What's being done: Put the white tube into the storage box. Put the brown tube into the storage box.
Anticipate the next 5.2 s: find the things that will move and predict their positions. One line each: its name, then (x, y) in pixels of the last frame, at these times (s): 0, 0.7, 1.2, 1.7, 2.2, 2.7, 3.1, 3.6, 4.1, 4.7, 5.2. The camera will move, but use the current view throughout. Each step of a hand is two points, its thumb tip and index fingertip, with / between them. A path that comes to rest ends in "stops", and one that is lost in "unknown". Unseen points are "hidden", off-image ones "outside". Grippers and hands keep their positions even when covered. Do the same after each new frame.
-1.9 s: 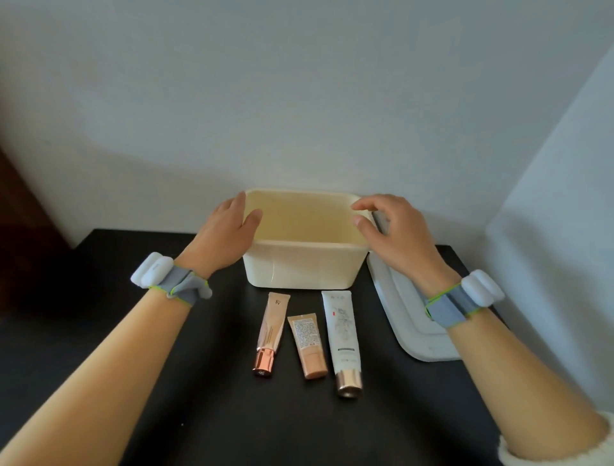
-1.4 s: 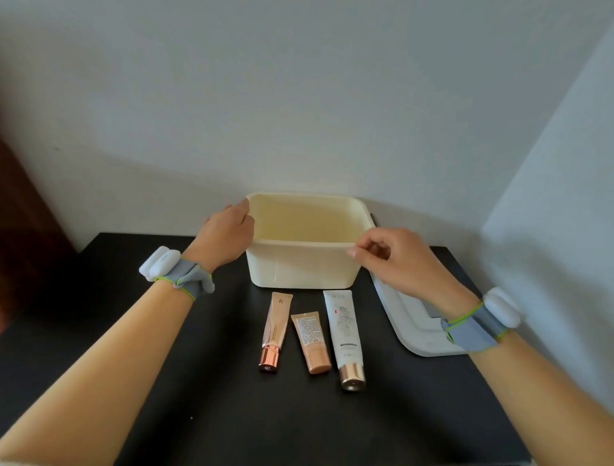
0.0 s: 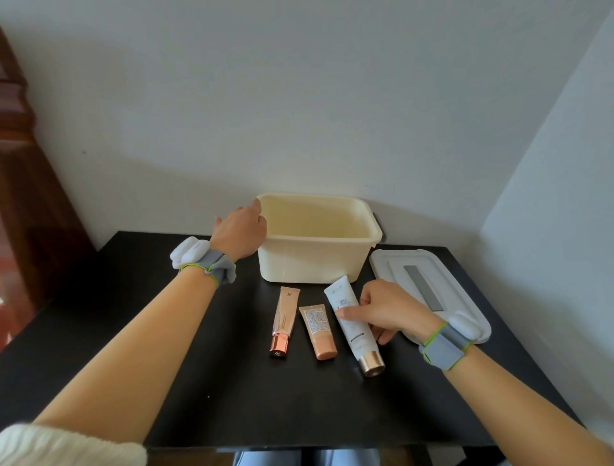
white tube with gold cap: (353, 325) (347, 285) (334, 185) (313, 218) (311, 234) hidden hidden hidden hidden hidden hidden
right hand: (336, 311)/(360, 311) (340, 274)/(337, 269) (335, 186)/(333, 177) (315, 222)/(312, 210) (317, 230)/(314, 239) (313, 220)/(314, 239) (316, 215)/(313, 242) (332, 211)/(324, 220) (316, 255)/(326, 260) (298, 323)/(329, 324) (296, 334)/(324, 314)

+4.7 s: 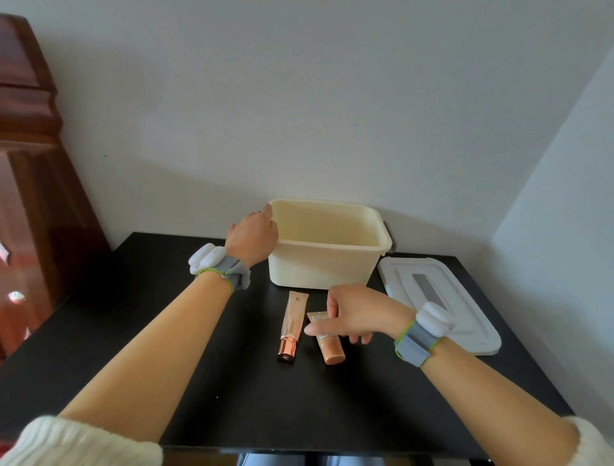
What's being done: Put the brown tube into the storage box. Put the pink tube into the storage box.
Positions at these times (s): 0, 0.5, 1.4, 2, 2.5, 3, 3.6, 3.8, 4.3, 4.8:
short brown tube: (327, 338) (327, 336) (340, 218) (348, 236) (347, 238) (347, 240) hidden hidden hidden hidden
right hand: (306, 329)/(337, 331) (304, 339)/(332, 320) (342, 212)/(340, 214) (348, 226)/(346, 221) (355, 223)/(350, 223) (356, 228)/(350, 231) (356, 226)/(346, 228) (354, 221)/(346, 223) (316, 229)/(315, 236) (291, 294)/(306, 301)

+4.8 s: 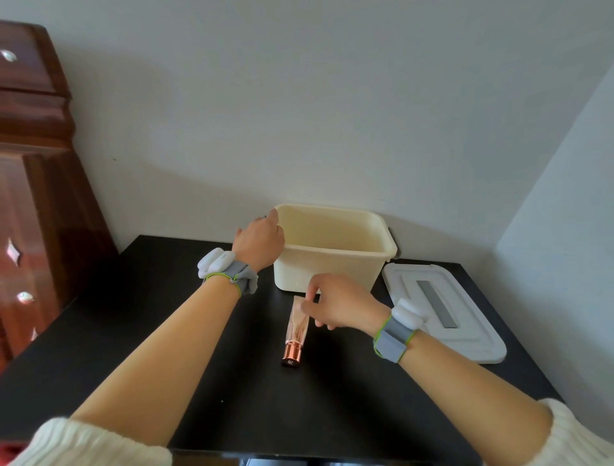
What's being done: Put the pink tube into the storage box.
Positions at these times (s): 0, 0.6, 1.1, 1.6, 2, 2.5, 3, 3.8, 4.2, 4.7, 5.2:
pink tube with rose-gold cap: (296, 331) (298, 329) (303, 324) (324, 267) (340, 216) (336, 228) (330, 236) hidden hidden hidden hidden
right hand: (296, 299)/(311, 306) (281, 320)/(308, 321) (290, 320)/(312, 314) (312, 246)/(333, 266) (348, 199)/(340, 215) (346, 214)/(345, 235) (344, 225)/(343, 228) (344, 227)/(344, 247) (346, 227)/(345, 245) (362, 238)/(355, 238) (364, 241)/(357, 242)

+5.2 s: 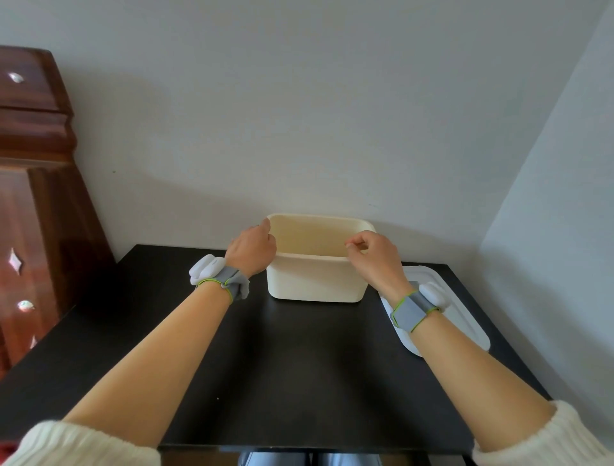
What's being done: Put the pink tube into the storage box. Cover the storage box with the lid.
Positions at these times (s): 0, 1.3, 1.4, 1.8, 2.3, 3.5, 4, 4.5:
white lid with grey handle: (426, 306) (426, 306) (426, 306) (425, 306) (438, 303) (385, 247) (347, 219) (330, 223)
left hand: (264, 236)/(267, 232) (407, 296)/(412, 288) (408, 311)/(401, 297) (412, 326)/(393, 315) (422, 320)/(412, 286) (389, 272)/(371, 256) (361, 258)/(334, 237) (356, 257)/(327, 237)
right hand: (352, 244)/(346, 245) (439, 286)/(434, 274) (439, 293)/(439, 280) (441, 308)/(449, 297) (444, 297)/(460, 292) (386, 235)/(399, 223) (388, 232)/(411, 216) (382, 244)/(391, 227)

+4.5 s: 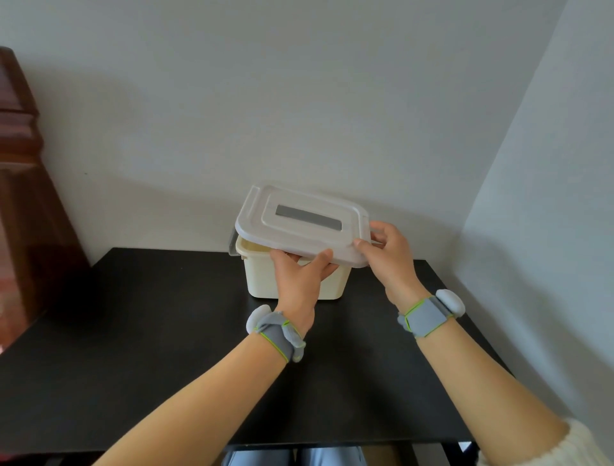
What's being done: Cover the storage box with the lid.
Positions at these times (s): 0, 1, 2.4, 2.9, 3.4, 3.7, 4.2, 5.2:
white lid with grey handle: (307, 220) (304, 217) (296, 231) stops
left hand: (330, 252)/(303, 234) (265, 232)/(239, 220) (259, 245)/(233, 242) (271, 226)/(268, 221) (308, 234)/(313, 226) stops
right hand: (358, 239)/(366, 223) (355, 233)/(354, 220) (344, 240)/(344, 244) (340, 234)/(343, 223) (338, 235)/(341, 226) (338, 236)/(371, 244) (337, 236)/(357, 235) (340, 235)/(353, 234)

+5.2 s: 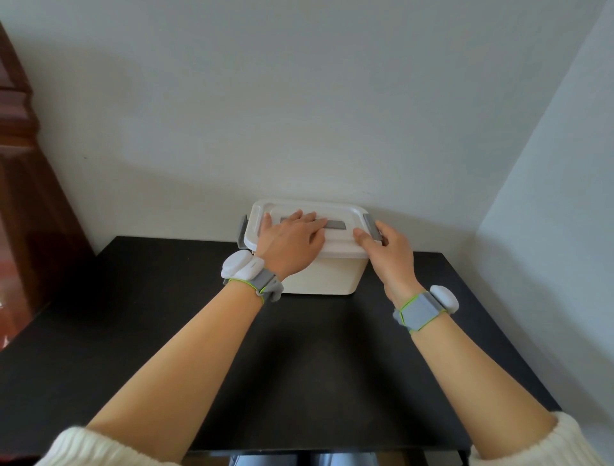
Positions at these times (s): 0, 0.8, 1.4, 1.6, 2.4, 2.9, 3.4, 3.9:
left hand: (319, 227)/(327, 216) (321, 227)/(325, 215) (266, 228)/(247, 240) (266, 230)/(258, 237) (259, 232)/(260, 236) (256, 231)/(260, 230) (254, 228)/(256, 228) (253, 225)/(252, 222)
right hand: (357, 228)/(369, 226) (327, 232)/(327, 218) (331, 234)/(327, 220) (331, 234)/(328, 220) (330, 235)/(328, 219) (330, 236)/(329, 218) (321, 249)/(360, 211) (319, 245)/(354, 207)

